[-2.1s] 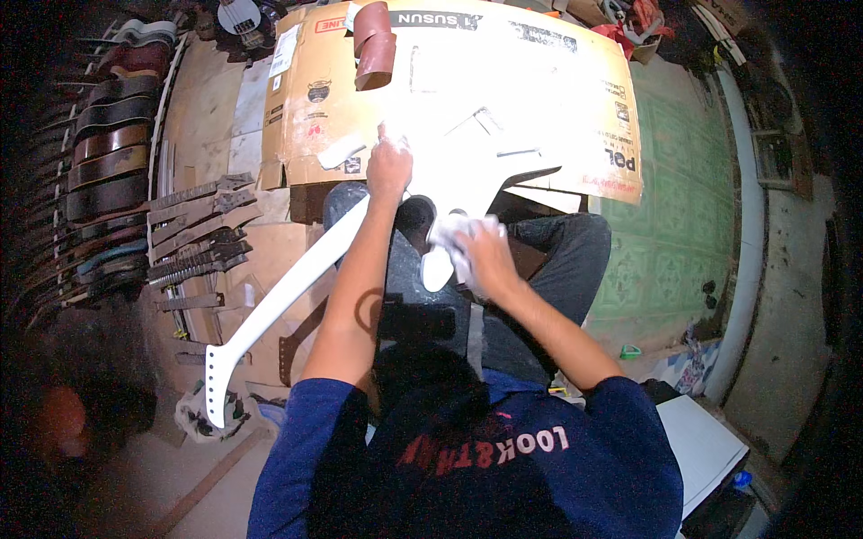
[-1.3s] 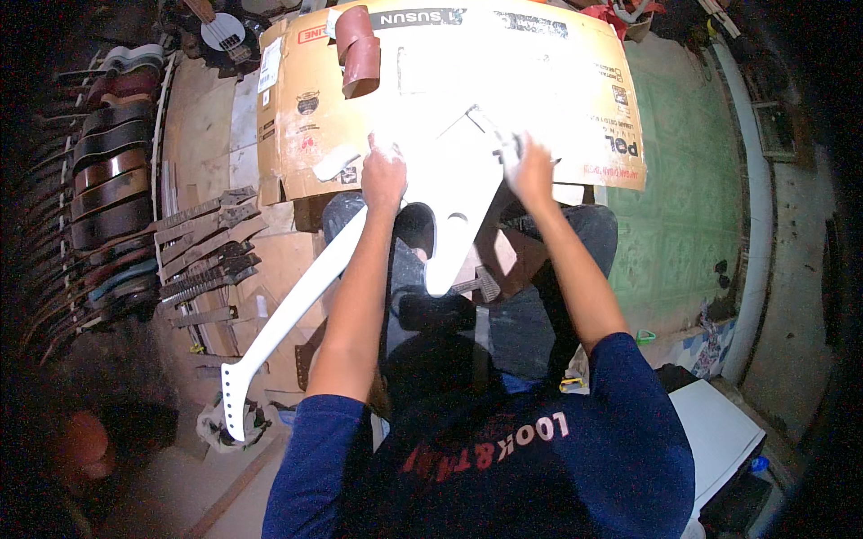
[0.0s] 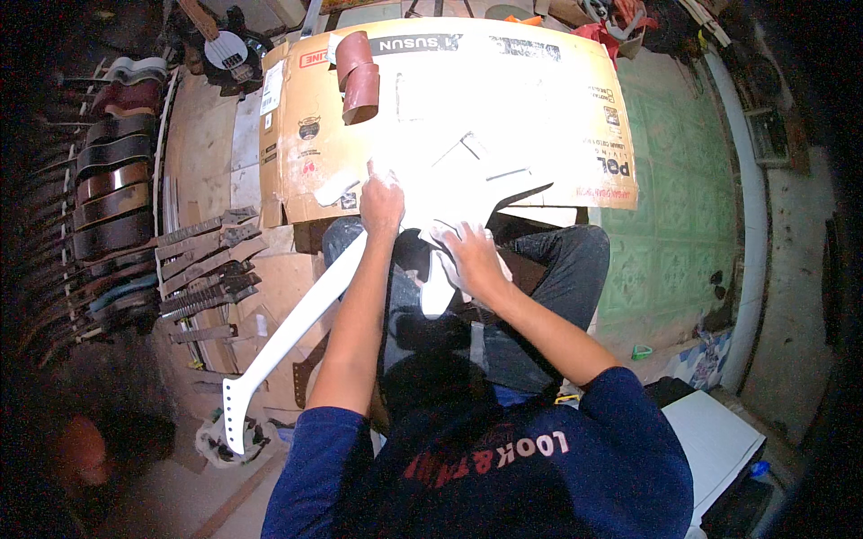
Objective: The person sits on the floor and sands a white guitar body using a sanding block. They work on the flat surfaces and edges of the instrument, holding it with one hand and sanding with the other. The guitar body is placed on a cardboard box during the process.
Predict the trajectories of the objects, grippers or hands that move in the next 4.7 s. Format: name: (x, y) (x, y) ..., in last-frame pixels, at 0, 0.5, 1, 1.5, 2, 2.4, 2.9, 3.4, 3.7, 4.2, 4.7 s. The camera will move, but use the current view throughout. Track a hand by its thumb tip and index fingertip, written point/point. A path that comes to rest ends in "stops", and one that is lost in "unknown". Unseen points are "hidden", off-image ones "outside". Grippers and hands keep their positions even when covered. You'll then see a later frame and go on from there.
white guitar: (440, 181) (442, 178) (441, 180) (448, 182) (449, 178) (452, 177) (444, 177) (447, 179) (451, 170) (448, 173) (454, 160)
sanding block: (444, 237) (437, 220) (451, 230) (514, 202) (492, 209) (553, 156) (474, 184) (491, 165) (424, 184) (411, 206) (423, 181)
left hand: (389, 172)/(370, 161) (391, 174)/(369, 159) (388, 170)/(370, 160) (394, 172)/(373, 160) (389, 166)/(377, 155) (391, 165)/(375, 156) (386, 170)/(373, 163) (386, 168)/(378, 159) (372, 168)/(375, 164) (359, 171)/(385, 184) (372, 175)/(387, 180)
right hand: (448, 250)/(440, 232) (443, 234)/(434, 212) (452, 249)/(447, 223) (510, 213)/(519, 196) (489, 221)/(494, 200) (545, 160)/(559, 145) (480, 193)/(483, 175) (491, 178)/(495, 160) (427, 203)/(423, 181) (418, 224)/(410, 202) (433, 190)/(429, 171)

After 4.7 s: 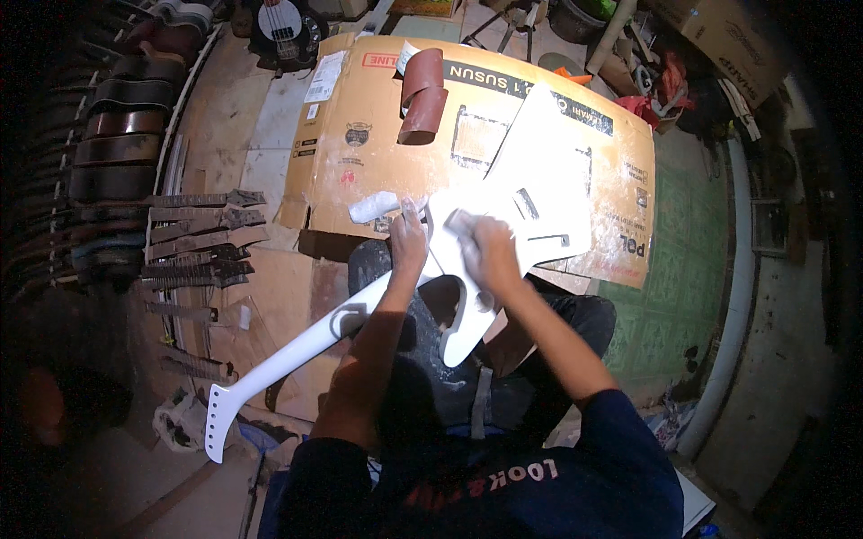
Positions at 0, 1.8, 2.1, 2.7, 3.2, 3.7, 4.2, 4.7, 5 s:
sanding block: (462, 225) (609, 248) (604, 251) (607, 246) (603, 242) (604, 241) (605, 240) (592, 237) (578, 243)
left hand: (407, 201)/(417, 208) (560, 256)/(574, 231) (556, 178)/(566, 156) (565, 241)/(575, 226) (555, 181)/(559, 156) (563, 209)/(571, 186) (544, 164)/(548, 136) (542, 282)/(556, 252) (505, 248)/(506, 210)
right hand: (470, 236)/(471, 216) (607, 244)/(616, 245) (599, 253)/(607, 254) (608, 244)/(613, 242) (603, 242)/(607, 241) (606, 240)/(608, 239) (606, 239)/(609, 238) (587, 240)/(599, 232) (568, 255)/(582, 237)

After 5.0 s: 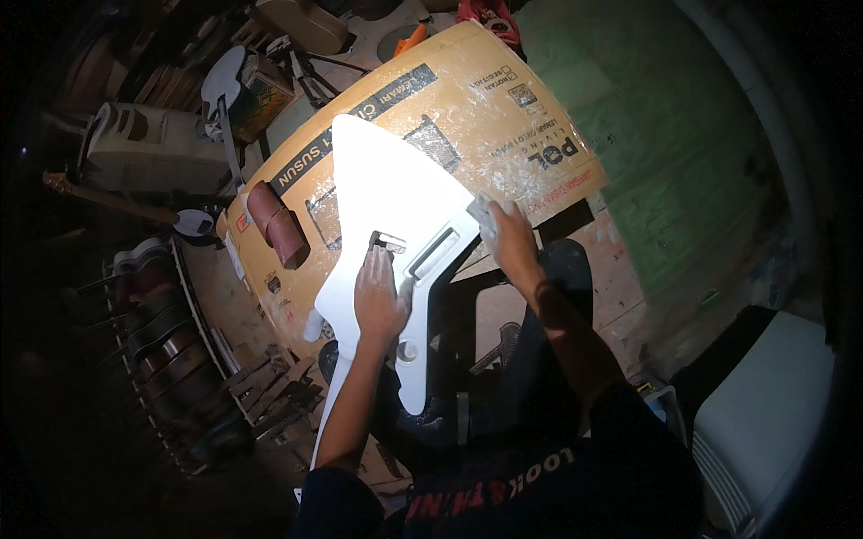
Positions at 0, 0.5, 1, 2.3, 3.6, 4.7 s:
white guitar: (394, 256) (394, 256) (394, 256) (394, 256) (394, 256) (395, 276)
sanding block: (483, 214) (487, 209) (479, 230) (518, 191) (497, 227) (510, 232)
left hand: (415, 284)/(391, 254) (378, 266)/(345, 256) (378, 262)/(344, 251) (440, 197)/(419, 169) (345, 314)/(319, 304) (350, 391)/(323, 385)
right hand: (485, 232)/(481, 206) (490, 225)/(488, 206) (489, 242)/(484, 220) (510, 193)/(528, 178) (491, 232)/(503, 208) (501, 239)/(516, 218)

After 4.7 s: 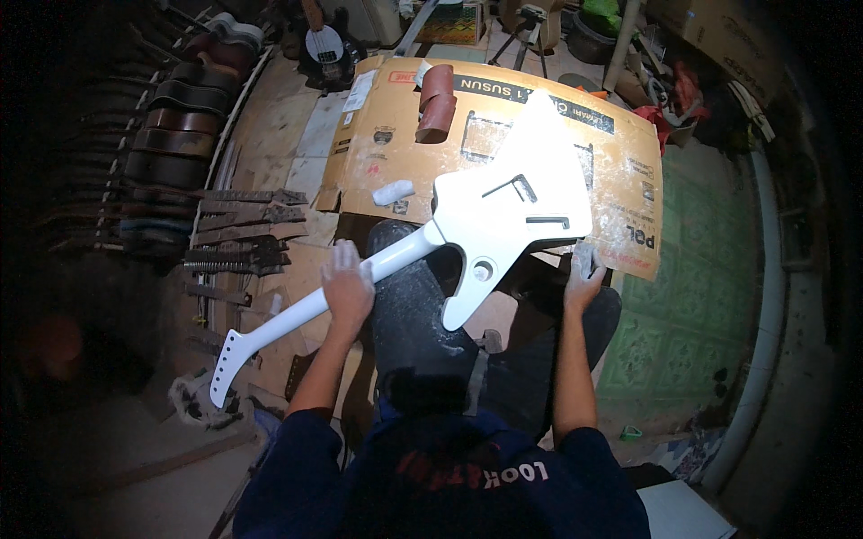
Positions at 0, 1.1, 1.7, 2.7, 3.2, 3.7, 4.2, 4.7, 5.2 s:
sanding block: (584, 259) (584, 261) (534, 258) (469, 301) (485, 281) (456, 337) (491, 293) (471, 330) (464, 317)
left hand: (371, 269)/(350, 244) (343, 301)/(339, 285) (343, 291)/(339, 279) (351, 300)/(343, 289) (356, 287)/(336, 278) (351, 269)/(339, 278) (349, 268)/(338, 275) (354, 263)/(346, 269) (356, 260)/(351, 264)
right hand: (577, 258)/(593, 254) (577, 254)/(591, 254) (529, 269)/(543, 252) (472, 313)/(467, 289) (480, 311)/(481, 288) (463, 346)/(461, 327) (482, 317)/(491, 296) (470, 338)/(473, 317) (465, 329)/(468, 308)

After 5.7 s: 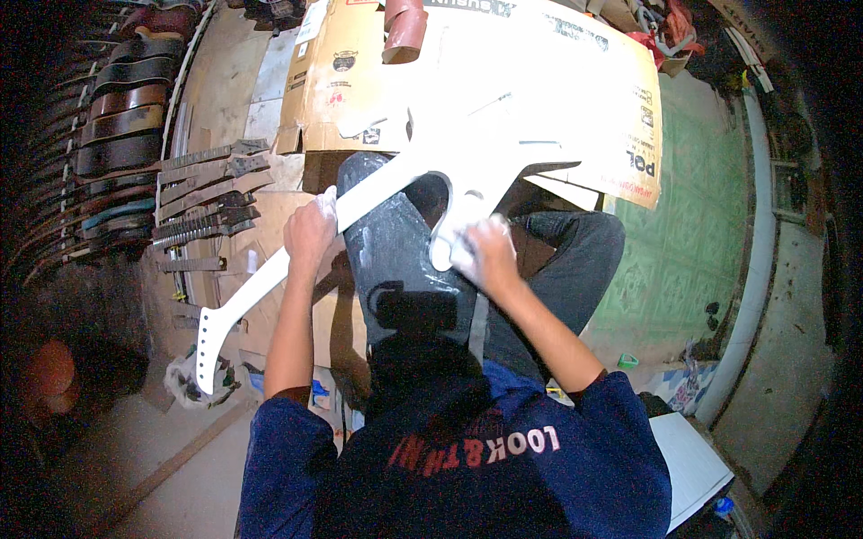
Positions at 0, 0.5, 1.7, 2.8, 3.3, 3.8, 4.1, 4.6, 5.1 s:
sanding block: (458, 248) (451, 252) (497, 166) (504, 141) (444, 168) (452, 110) (462, 99) (443, 115) (463, 105)
left hand: (331, 193)/(324, 208) (332, 191)/(325, 212) (330, 199)/(324, 216) (337, 196)/(329, 214) (360, 189)/(347, 207) (360, 192)/(349, 209) (360, 194)/(349, 209) (360, 194)/(350, 208) (352, 193)/(345, 209)
right hand: (455, 260)/(454, 234) (455, 257)/(457, 232) (504, 179)/(506, 168) (490, 163)/(501, 157) (446, 178)/(451, 162) (451, 128)/(458, 122) (461, 116)/(467, 111) (457, 120)/(463, 112) (470, 117)/(479, 112)

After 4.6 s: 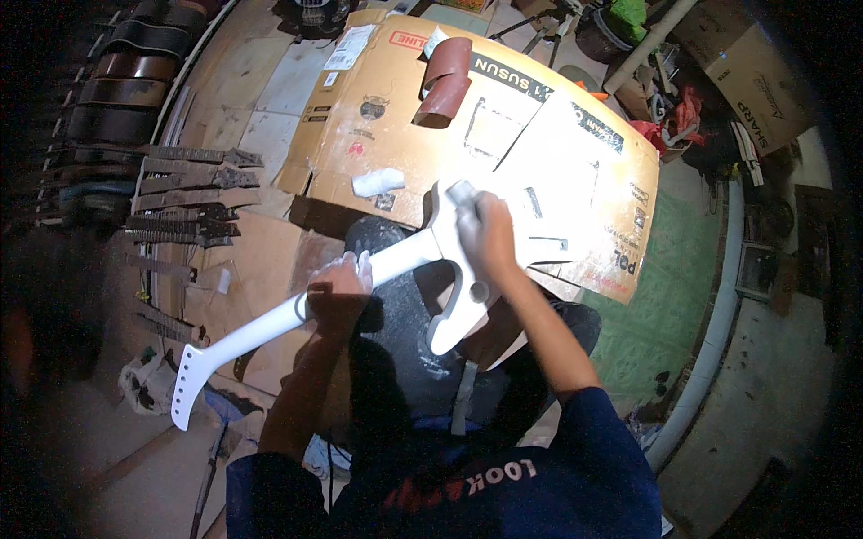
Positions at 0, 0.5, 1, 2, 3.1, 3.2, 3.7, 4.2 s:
sanding block: (462, 197) (483, 189) (545, 170) (442, 220) (454, 247) (470, 241) (561, 228) (462, 255)
right hand: (475, 206)/(482, 198) (487, 204)/(496, 199) (529, 179)/(531, 178) (460, 225)/(464, 217) (465, 259)/(473, 248) (471, 259)/(479, 248) (557, 231)/(565, 230) (474, 265)/(481, 254)

